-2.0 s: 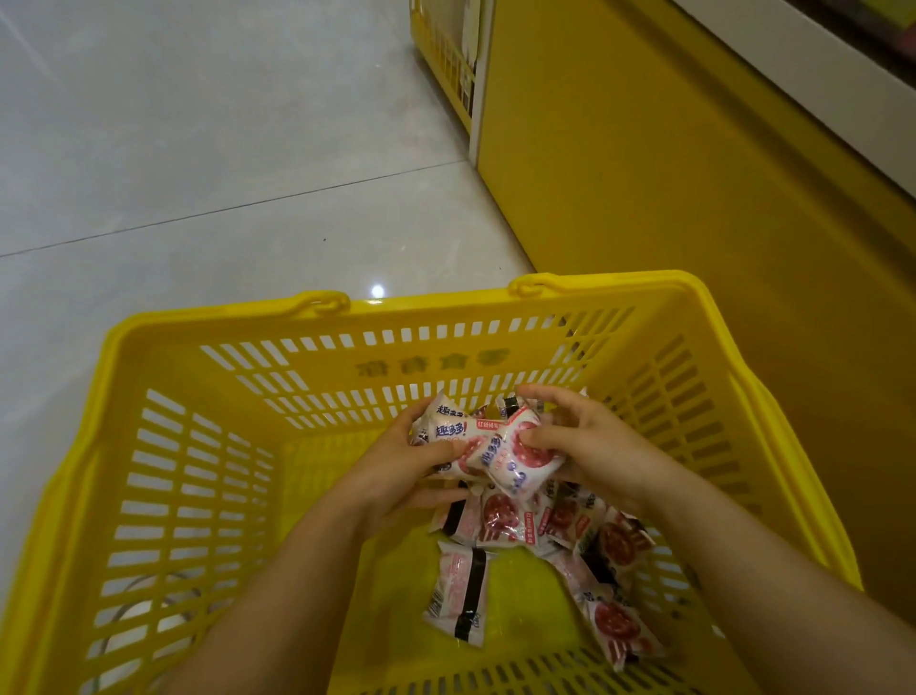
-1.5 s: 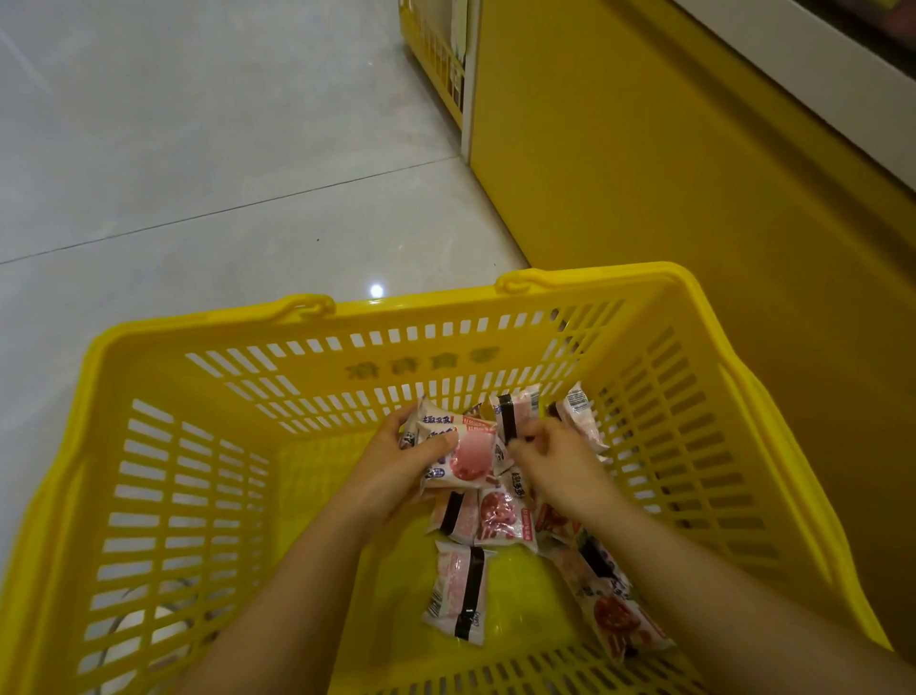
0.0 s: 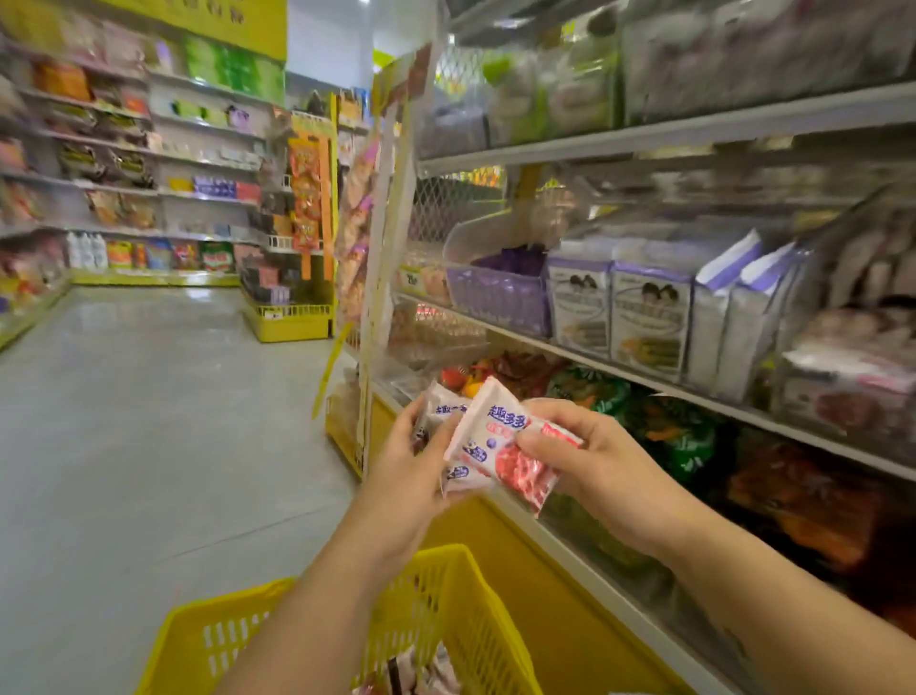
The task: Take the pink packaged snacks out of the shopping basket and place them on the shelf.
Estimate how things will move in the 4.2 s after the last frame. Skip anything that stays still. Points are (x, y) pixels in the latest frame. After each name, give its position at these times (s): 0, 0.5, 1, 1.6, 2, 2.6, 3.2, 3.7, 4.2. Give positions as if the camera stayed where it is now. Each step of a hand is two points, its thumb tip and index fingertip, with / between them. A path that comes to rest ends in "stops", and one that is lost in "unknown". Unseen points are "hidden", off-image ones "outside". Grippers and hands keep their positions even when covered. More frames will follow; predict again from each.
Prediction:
bunch of pink snack packets: (441, 423) (833, 235) outside outside (908, 255) (854, 264) (847, 299) stops
pink snack packet: (461, 459) (852, 269) hidden hidden hidden hidden hidden hidden hidden
pink snack packet: (511, 444) outside outside outside outside (873, 302) (886, 299) (903, 301) (894, 303)
left hand: (458, 419)/(450, 392) outside/(857, 169) outside outside outside (816, 282)/(890, 220) (829, 284)/(864, 251) (835, 299)/(901, 236) (834, 305)/(902, 246)
right hand: (511, 433)/(498, 421) outside outside outside/(913, 262) (910, 286)/(915, 243) (882, 330)/(867, 264) (856, 314)/(857, 256) (888, 325)/(883, 252) (879, 322)/(883, 266)

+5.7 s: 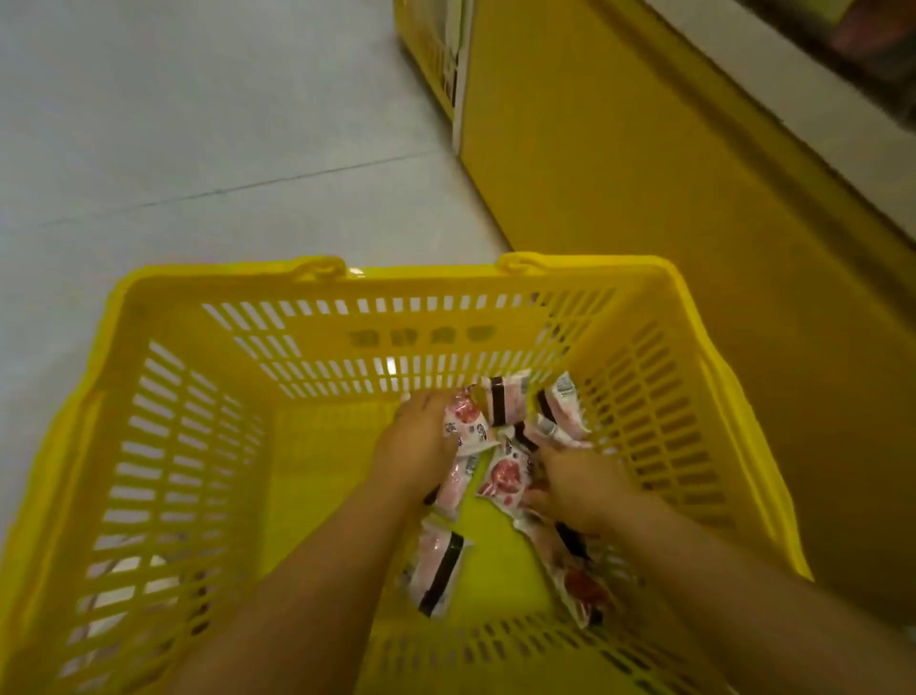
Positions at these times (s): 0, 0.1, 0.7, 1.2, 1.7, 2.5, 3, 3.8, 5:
pink snack packet: (467, 421) (467, 418) (464, 459) (433, 430) (428, 482) (396, 469) (426, 468) (425, 454) hidden
pink snack packet: (508, 477) (506, 478) (523, 480) (512, 416) (448, 453) (401, 435) hidden hidden hidden
pink snack packet: hidden hidden hidden (499, 482) (499, 482) (493, 496) (438, 426) (431, 414) hidden
pink snack packet: (541, 434) (541, 434) (541, 434) (541, 434) (541, 434) (541, 434) (530, 430) (513, 423) hidden
left hand: (454, 429)/(453, 385) (463, 423)/(445, 378) (463, 436)/(458, 419) (444, 401)/(448, 397) (466, 451)/(459, 425) (405, 421)/(395, 411) (447, 420)/(429, 404) (437, 405)/(422, 389) unknown
right hand: (527, 492)/(532, 458) (532, 498)/(537, 463) (525, 472)/(521, 442) (482, 445)/(490, 406) (467, 415)/(466, 389) (490, 504)/(491, 482) (462, 417)/(456, 410) (517, 426)/(508, 416) unknown

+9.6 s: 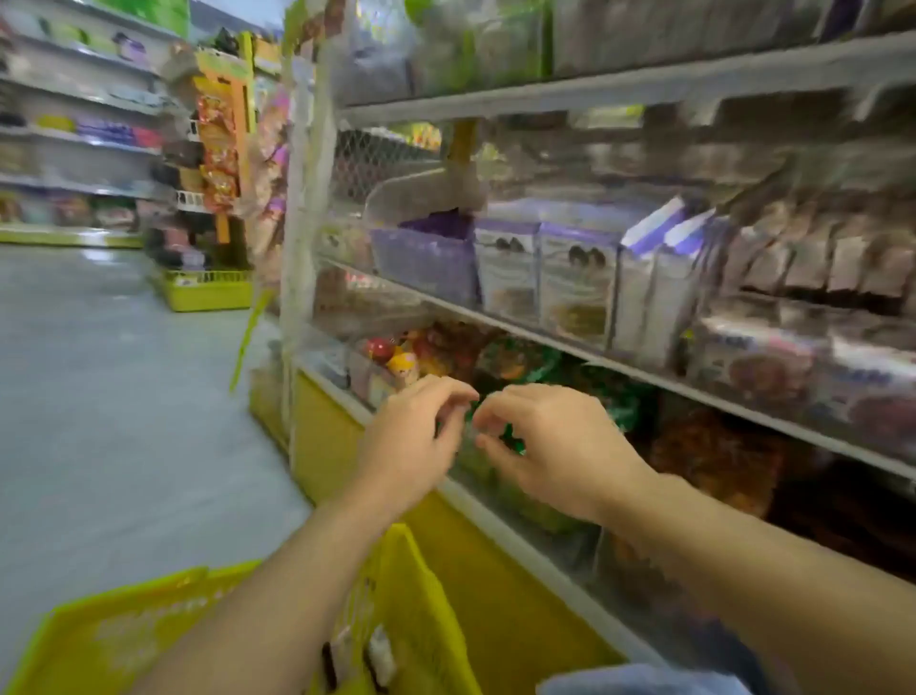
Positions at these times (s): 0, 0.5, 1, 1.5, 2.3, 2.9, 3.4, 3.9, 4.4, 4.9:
pink snack packet: hidden outside outside (266, 693) outside (252, 692) outside outside outside outside
pink snack packet: hidden (358, 659) outside (327, 675) (321, 674) (289, 668) outside outside outside outside
pink snack packet: hidden (321, 664) (321, 664) (321, 664) (321, 664) (321, 673) (321, 681) outside outside outside
pink snack packet: hidden (269, 684) (269, 684) (269, 684) (269, 684) (269, 684) (269, 684) (269, 684) (304, 676) outside
left hand: (459, 410)/(476, 400) outside/(268, 680) outside (262, 691)/outside outside (252, 677)/(264, 674) outside outside outside outside
right hand: (474, 434)/(469, 426) (357, 688)/(358, 652) outside/(359, 665) (328, 683)/(316, 677) (320, 679)/(308, 658) (295, 662)/(311, 653) (324, 674)/(345, 649) (324, 683)/(333, 689) outside outside/(327, 686)

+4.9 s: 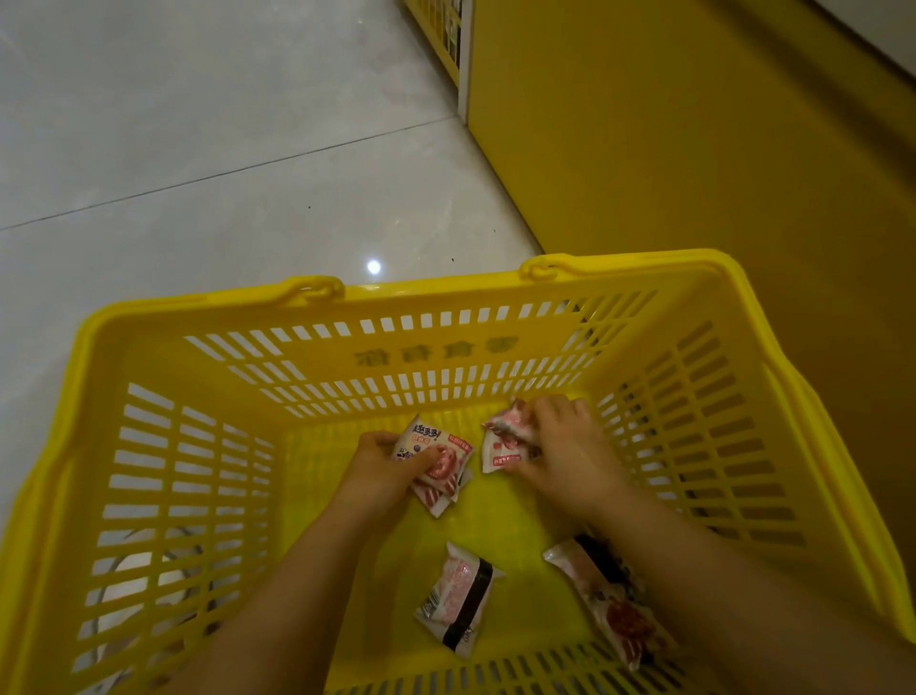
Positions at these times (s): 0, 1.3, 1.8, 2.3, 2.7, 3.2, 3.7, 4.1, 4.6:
pink snack packet: (429, 470) (429, 489) (442, 442) (429, 461) (433, 435) (444, 435) (666, 282) hidden hidden
pink snack packet: (438, 460) (435, 489) (448, 445) (434, 461) (439, 435) (449, 437) (682, 284) hidden hidden
pink snack packet: (512, 424) (497, 453) (506, 416) (543, 444) (499, 431) (516, 425) (909, 322) hidden hidden
left hand: (435, 446)/(402, 439) (423, 484)/(423, 409) (434, 452)/(434, 396) (412, 480)/(421, 416) (438, 446)/(411, 391) (446, 449)/(420, 397) (740, 288)/(663, 244) unknown
right hand: (503, 451)/(525, 417) (497, 461)/(495, 427) (487, 427)/(506, 412) (538, 446)/(548, 431) (508, 447)/(499, 404) (510, 437)/(522, 391) (858, 330)/outside unknown

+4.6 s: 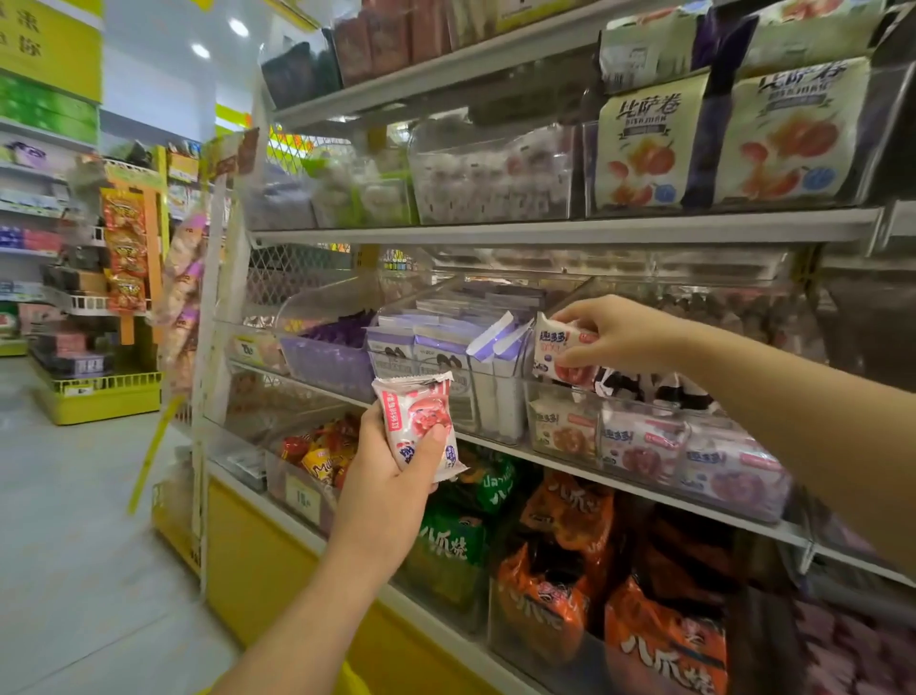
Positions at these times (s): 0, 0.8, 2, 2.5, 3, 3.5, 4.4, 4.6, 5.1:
pink snack packet: (417, 426) (660, 306) (731, 371) (716, 363) hidden hidden hidden hidden hidden
pink snack packet: (421, 426) (666, 310) (746, 377) (733, 365) hidden hidden hidden hidden hidden
left hand: (437, 427)/(419, 408) (690, 340)/(675, 289) (750, 394)/(742, 350) (716, 387)/(730, 329) (359, 559)/(372, 545) outside outside outside outside
right hand: (555, 357)/(543, 325) (741, 321)/(689, 263) (734, 388)/(749, 372) (714, 367)/(713, 345) (378, 601)/(375, 594) outside outside outside outside

